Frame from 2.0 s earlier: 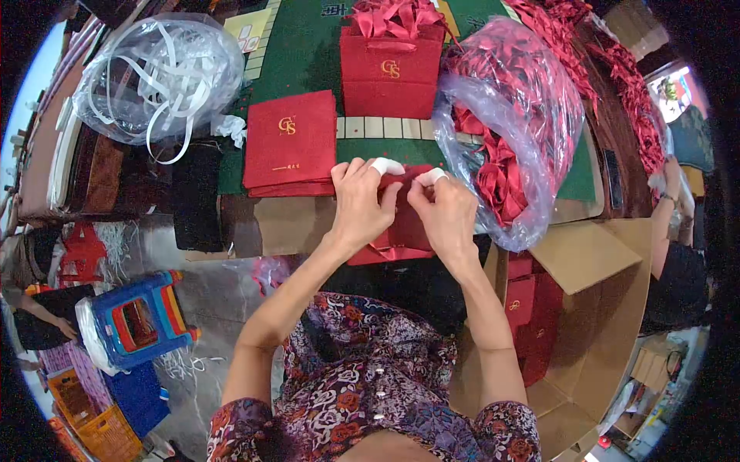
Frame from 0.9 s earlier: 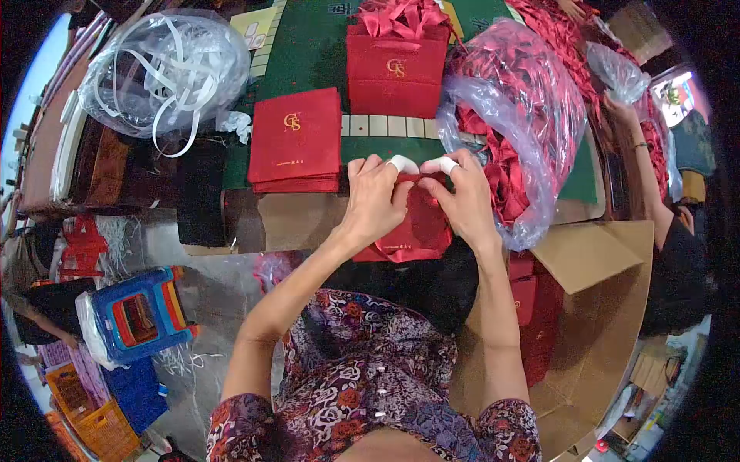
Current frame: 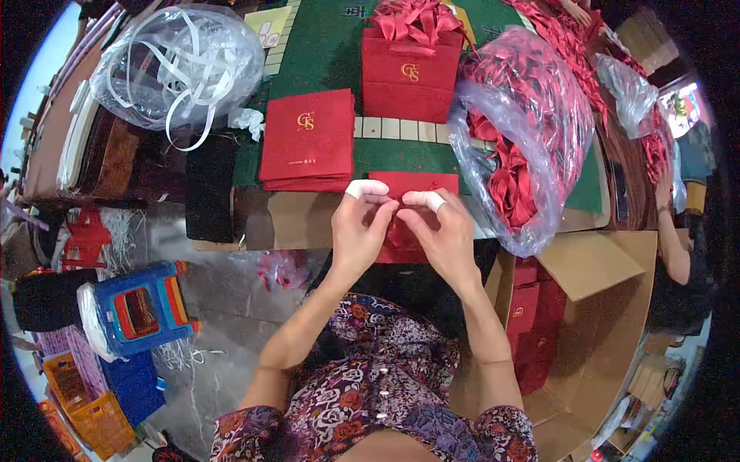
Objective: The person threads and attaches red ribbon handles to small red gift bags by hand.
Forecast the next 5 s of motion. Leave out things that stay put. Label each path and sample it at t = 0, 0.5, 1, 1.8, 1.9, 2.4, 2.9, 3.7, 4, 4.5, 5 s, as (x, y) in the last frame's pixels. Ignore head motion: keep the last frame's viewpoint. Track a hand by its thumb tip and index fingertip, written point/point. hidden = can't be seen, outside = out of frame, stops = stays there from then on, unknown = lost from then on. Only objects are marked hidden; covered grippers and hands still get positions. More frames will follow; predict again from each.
red gift bag with gold logo: (410, 217) (407, 218) (419, 219) (428, 218) (425, 218) (425, 235) (420, 232) (423, 234) (423, 234) (424, 236) (429, 237)
red satin ribbon: (399, 225) (457, 204) (461, 196) (475, 224) (421, 213) (412, 266) (408, 260) (397, 258) (403, 223) (424, 243) (434, 247)
left hand: (390, 200)/(382, 189) (383, 195)/(379, 167) (395, 200)/(389, 181) (397, 198)/(396, 188) (401, 201)/(392, 187) (411, 210)/(408, 201) (412, 206)/(403, 195) (407, 193)/(396, 182) (407, 195)/(398, 184) (432, 208)/(426, 185) (438, 214)/(443, 193)
right hand: (408, 210)/(413, 199) (413, 205)/(413, 196) (411, 200)/(414, 194) (409, 197)/(415, 189) (419, 190)/(421, 182) (422, 195)/(421, 192) (413, 180)/(413, 184) (401, 242)/(414, 236) (386, 240)/(404, 238) (453, 219)/(457, 213) (452, 211)/(457, 212)

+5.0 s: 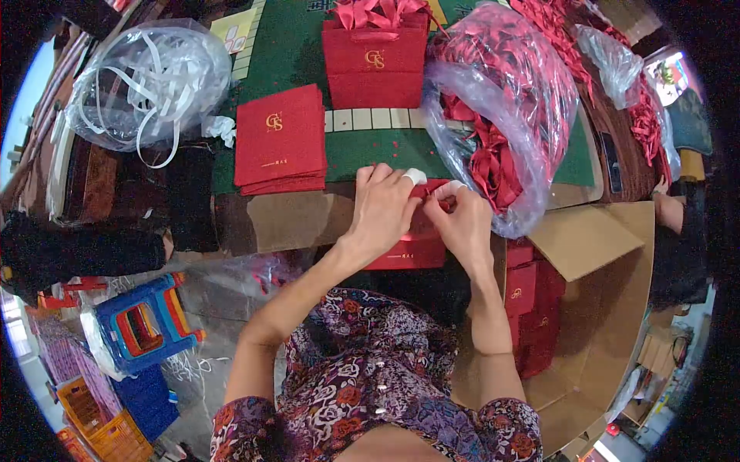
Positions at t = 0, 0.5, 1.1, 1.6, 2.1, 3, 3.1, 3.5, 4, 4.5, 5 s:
red gift bag with gold logo: (409, 226) (406, 226) (381, 227) (388, 232) (392, 237) (405, 207) (407, 207) (383, 237) (369, 183) (392, 214) (384, 215)
red satin ribbon: (416, 236) (413, 232) (420, 238) (409, 221) (393, 238) (408, 220) (405, 206) (402, 168) (381, 122) (405, 145) (370, 143)
red satin ribbon: hidden hidden hidden hidden hidden hidden hidden hidden (482, 135) (449, 164) (402, 166)
left hand: (417, 202)/(420, 180) (406, 199)/(409, 186) (403, 212)/(407, 204) (386, 182)/(383, 166) (376, 184)/(369, 173) (372, 176)/(358, 143) (381, 203)/(369, 164) (355, 237)/(345, 195) (369, 215)/(364, 186) (396, 220)/(397, 174) (357, 210)/(368, 177)
right hand: (431, 198)/(438, 197) (422, 195)/(428, 193) (420, 199)/(422, 196) (417, 155)/(417, 160) (399, 172)/(399, 167) (429, 153)/(425, 154) (431, 140)/(426, 142) (428, 105)/(423, 108) (482, 159)/(485, 142) (461, 159)/(460, 151) (386, 214)/(378, 202)

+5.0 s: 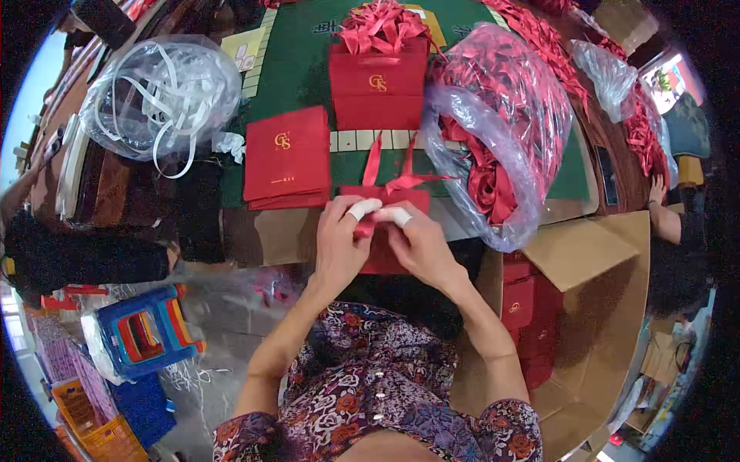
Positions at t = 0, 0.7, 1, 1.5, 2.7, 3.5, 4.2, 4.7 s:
red satin ribbon: (402, 185) (400, 196) (421, 223) (420, 225) (408, 227) (402, 245) (402, 207) (388, 202)
left hand: (360, 226)/(370, 195) (372, 229)/(372, 217) (384, 203)/(376, 192) (398, 207)/(389, 190) (401, 209)/(393, 194) (404, 212)/(396, 204) (380, 188)/(375, 169) (371, 209)/(366, 188)
right hand: (387, 229)/(380, 219) (452, 194)/(454, 185) (433, 208)/(435, 199) (423, 222)/(423, 204) (433, 192)/(432, 182) (404, 191)/(404, 195) (422, 169)/(418, 161) (405, 202)/(404, 193)

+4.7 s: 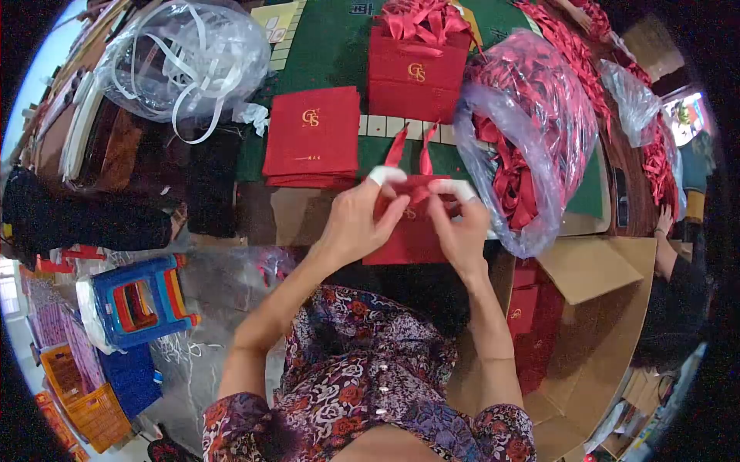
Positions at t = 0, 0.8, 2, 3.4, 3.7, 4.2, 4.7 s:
red gift bag with gold logo: (408, 221) (408, 221) (420, 226) (421, 231) (420, 232) (414, 238) (411, 240)
red satin ribbon: (397, 148) (397, 148) (403, 161) (411, 166) (410, 163) (405, 157) (406, 154)
red satin ribbon: (417, 194) (429, 203) (459, 207) (426, 258) (427, 258) (425, 236) (425, 241)
left hand: (400, 199)/(397, 177) (375, 212)/(377, 188) (390, 200)/(394, 190) (403, 218)/(404, 208) (401, 218)/(401, 210) (409, 183)/(396, 168) (409, 179)/(398, 175)
right hand: (433, 196)/(434, 186) (384, 225)/(385, 201) (405, 205)/(412, 203) (416, 201)/(420, 201) (409, 199)/(413, 203) (432, 149)/(428, 149) (435, 177)/(439, 166)

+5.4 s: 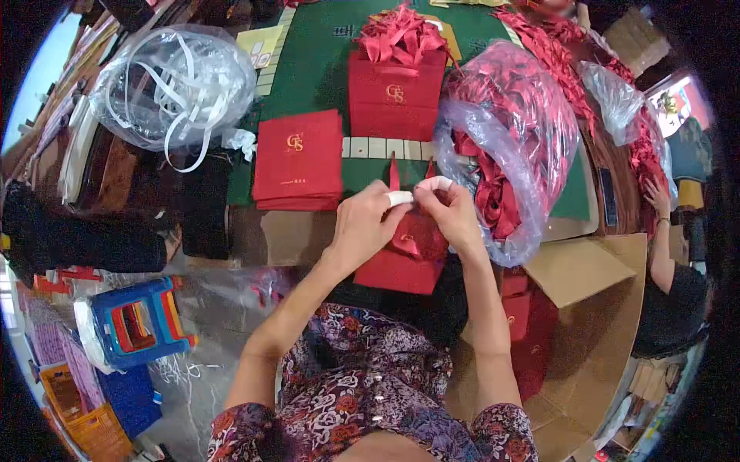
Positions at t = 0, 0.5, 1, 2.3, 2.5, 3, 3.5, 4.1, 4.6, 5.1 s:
red gift bag with gold logo: (405, 248) (408, 257) (390, 138) (399, 110) stops
red gift bag with gold logo: (297, 155) (297, 155) (297, 155) (302, 160) (306, 161) (345, 208) (386, 236) (389, 229) stops
red satin ribbon: (394, 173) (397, 201) (395, 56) hidden hidden hidden hidden hidden hidden hidden
red satin ribbon: (407, 246) (433, 197) (391, 75) (403, 86) stops
red satin ribbon: hidden hidden hidden (493, 191) (491, 192) (437, 201) (426, 198) (478, 227) (424, 263) (398, 253)
left hand: (403, 209)/(403, 198) (388, 244)/(373, 223) (349, 117)/(344, 95) (308, 150)/(290, 120) (317, 154)/(294, 116) (358, 202)/(347, 162) (406, 221)/(406, 181) (391, 232)/(397, 217) (369, 235)/(373, 226) (358, 249)/(349, 238)
right hand: (417, 191)/(414, 192) (451, 152)/(448, 153) (475, 171)/(471, 155) (485, 199)/(490, 192) (474, 200)/(477, 196) (394, 214)/(395, 208) (423, 219)/(420, 209) (409, 226)/(414, 214) (458, 244)/(460, 229) (465, 209)/(463, 195)

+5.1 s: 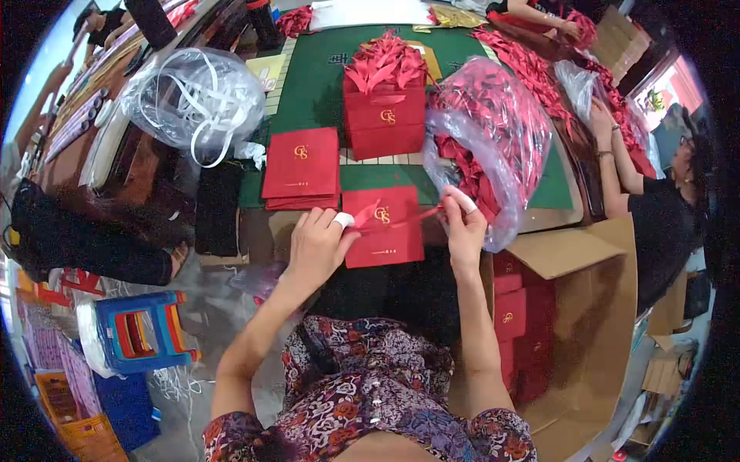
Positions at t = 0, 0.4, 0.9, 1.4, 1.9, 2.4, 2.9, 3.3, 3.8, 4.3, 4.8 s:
red satin ribbon: (387, 225) (379, 196) (365, 189) stops
crumpled white tissue: (251, 152) (251, 152) (251, 152) (257, 153) (329, 248) (343, 291) (380, 394) outside outside outside (234, 184)
left hand: (355, 236)/(347, 225) (385, 253)/(380, 211) (360, 218)/(356, 194) (250, 159)/(248, 161) (297, 252)/(298, 242) outside (310, 458)/(300, 453) outside outside outside (229, 193)/(232, 185)
right hand: (447, 199)/(445, 188) (404, 202)/(405, 190) (405, 196)/(405, 185) (424, 192)/(418, 184) (339, 239)/(340, 192) outside (402, 444)/(407, 439) outside outside outside (366, 302)/(363, 295)

